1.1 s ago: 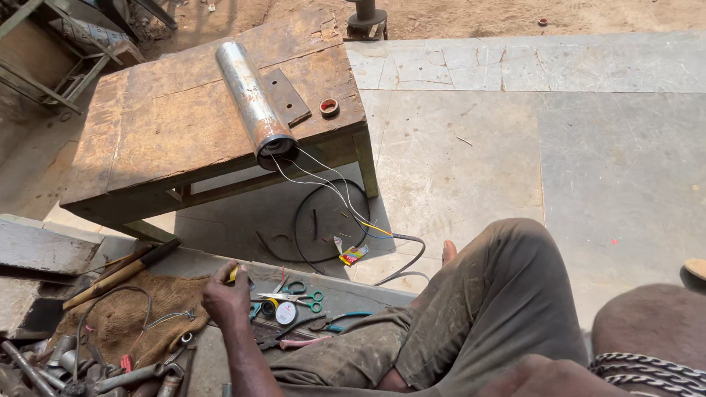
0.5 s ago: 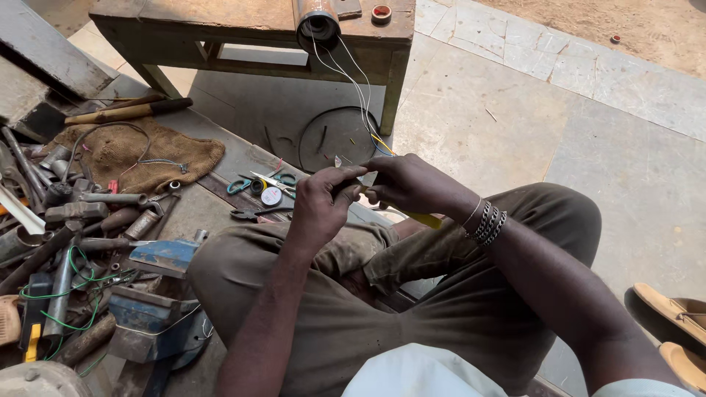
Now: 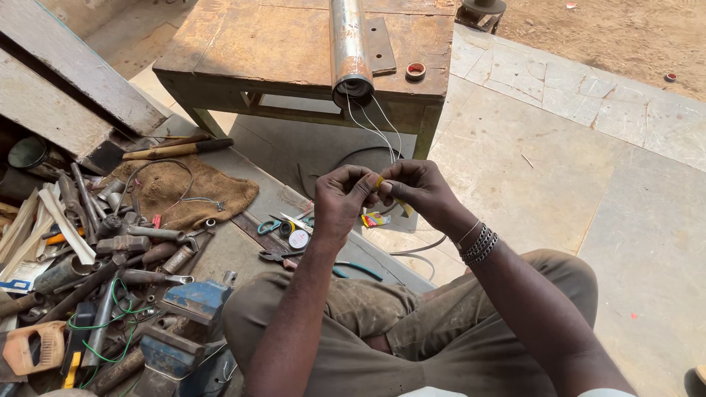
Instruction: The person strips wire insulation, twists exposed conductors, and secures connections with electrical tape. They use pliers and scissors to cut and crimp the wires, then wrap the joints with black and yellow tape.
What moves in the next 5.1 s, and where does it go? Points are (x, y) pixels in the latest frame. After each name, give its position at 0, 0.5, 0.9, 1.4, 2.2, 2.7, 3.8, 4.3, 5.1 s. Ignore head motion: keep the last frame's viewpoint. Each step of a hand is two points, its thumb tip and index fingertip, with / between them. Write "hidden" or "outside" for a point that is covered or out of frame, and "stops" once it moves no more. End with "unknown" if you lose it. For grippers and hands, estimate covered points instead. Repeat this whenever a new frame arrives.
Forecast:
yellow tape strip: (388, 192) (393, 178) (403, 161) (382, 187) (385, 193) (385, 194) (384, 194) (379, 181) (381, 184)
left hand: (372, 176)/(375, 175) (385, 188)/(385, 179) (369, 181)/(367, 181) (379, 189)/(380, 190) (381, 196)/(384, 196) (382, 195)/(385, 197) (379, 196)/(383, 198) (376, 190)/(375, 192) (377, 191)/(374, 191)
right hand: (388, 184)/(380, 181) (393, 173)/(391, 172) (432, 142)/(438, 136) (383, 188)/(382, 182) (388, 190)/(385, 190) (388, 192)/(386, 192) (388, 192)/(384, 193) (379, 186)/(380, 180) (384, 192)/(384, 189)

